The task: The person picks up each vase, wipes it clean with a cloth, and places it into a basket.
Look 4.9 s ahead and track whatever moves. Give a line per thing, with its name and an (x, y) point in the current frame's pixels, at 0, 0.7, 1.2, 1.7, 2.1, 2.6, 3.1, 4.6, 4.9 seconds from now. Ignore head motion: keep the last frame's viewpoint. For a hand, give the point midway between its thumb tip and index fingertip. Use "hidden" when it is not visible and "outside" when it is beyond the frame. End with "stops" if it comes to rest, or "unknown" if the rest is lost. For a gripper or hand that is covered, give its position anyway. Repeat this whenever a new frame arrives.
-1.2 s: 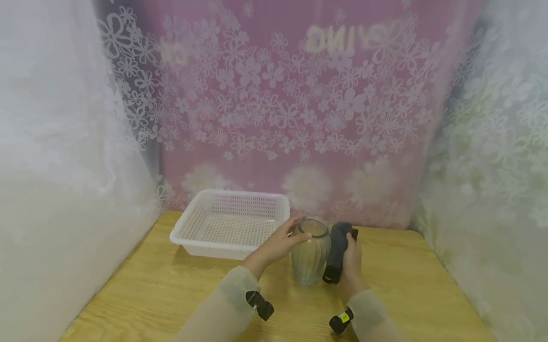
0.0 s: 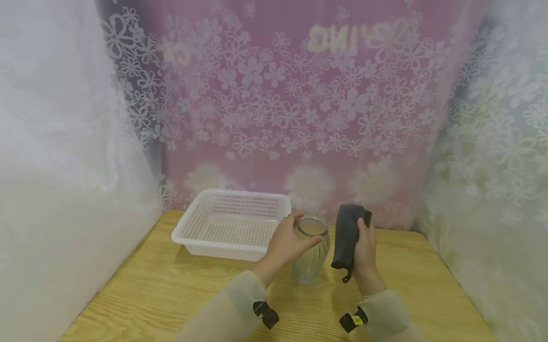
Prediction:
dark grey folded cloth: (347, 237) (338, 230) (330, 229) (336, 233) (335, 243) (333, 251) (331, 255) (339, 229) (332, 229)
right hand: (366, 213) (351, 207) (346, 206) (353, 208) (348, 221) (340, 230) (342, 234) (352, 206) (348, 206)

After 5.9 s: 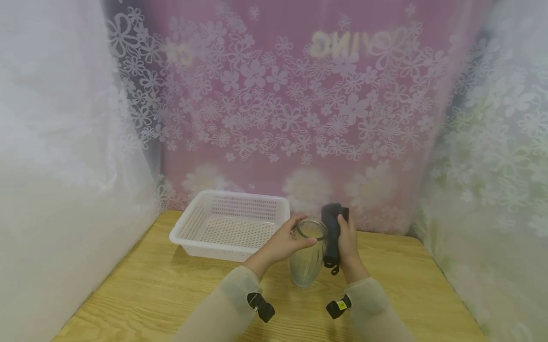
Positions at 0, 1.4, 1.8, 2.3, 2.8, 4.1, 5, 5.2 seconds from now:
dark grey folded cloth: (332, 235) (328, 258) (332, 256) (339, 240) (338, 231) (333, 234) (330, 253) (329, 257)
right hand: (346, 210) (336, 237) (342, 233) (357, 216) (354, 208) (349, 211) (342, 231) (342, 234)

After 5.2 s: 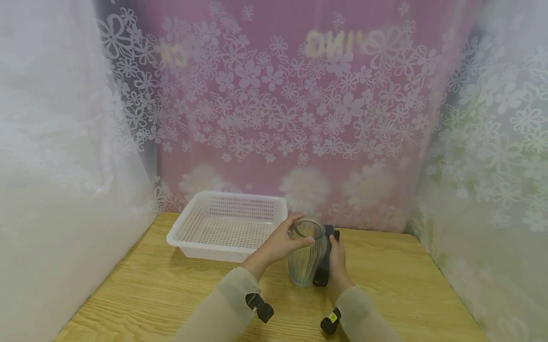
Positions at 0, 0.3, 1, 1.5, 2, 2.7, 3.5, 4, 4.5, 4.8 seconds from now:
dark grey folded cloth: (326, 256) (325, 258) (328, 256) (336, 248) (340, 241) (332, 232) (326, 230) (327, 239) (326, 252) (323, 260)
right hand: (340, 233) (335, 235) (340, 234) (353, 225) (357, 216) (346, 209) (340, 204) (337, 216) (330, 230) (325, 235)

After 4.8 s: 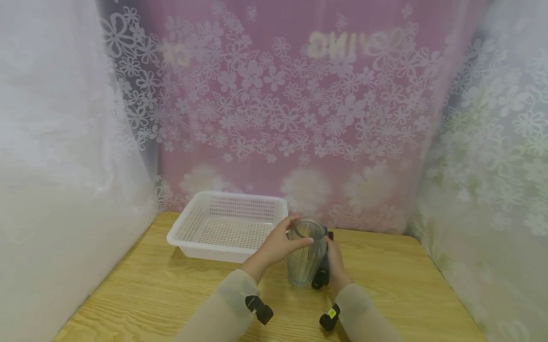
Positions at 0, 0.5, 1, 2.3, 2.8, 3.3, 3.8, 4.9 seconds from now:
dark grey folded cloth: (324, 261) (323, 263) (332, 250) (327, 231) (326, 231) (327, 234) (327, 244) (324, 262)
right hand: (325, 236) (324, 238) (346, 226) (340, 206) (338, 206) (341, 209) (338, 219) (333, 234)

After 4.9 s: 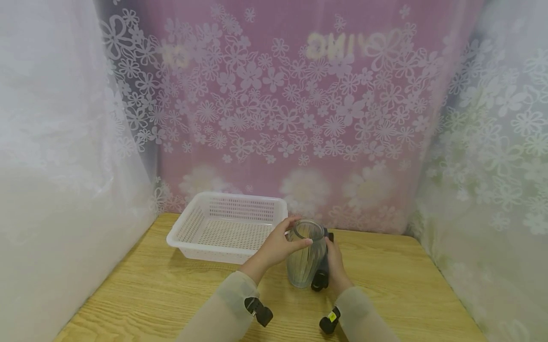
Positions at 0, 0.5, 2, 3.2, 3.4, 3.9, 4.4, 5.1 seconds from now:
dark grey folded cloth: (324, 262) (324, 264) (330, 230) (328, 233) (329, 238) (327, 249) (325, 260) (324, 264)
right hand: (332, 235) (325, 238) (343, 206) (343, 206) (340, 213) (330, 226) (322, 235) (320, 237)

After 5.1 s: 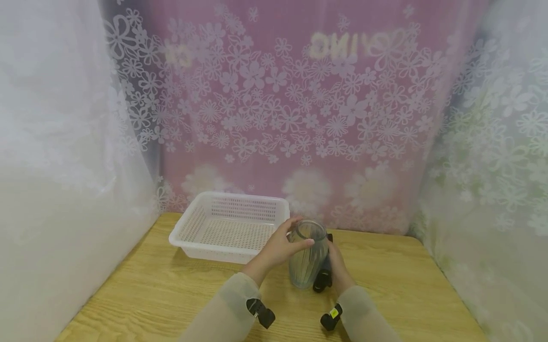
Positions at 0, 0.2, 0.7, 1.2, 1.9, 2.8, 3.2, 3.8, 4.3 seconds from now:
dark grey folded cloth: (326, 264) (326, 265) (329, 261) (340, 251) (359, 251) (378, 262) (377, 267) (375, 269) (375, 271)
right hand: (322, 237) (323, 238) (330, 236) (349, 227) (363, 226) (377, 238) (376, 247) (373, 250) (372, 252)

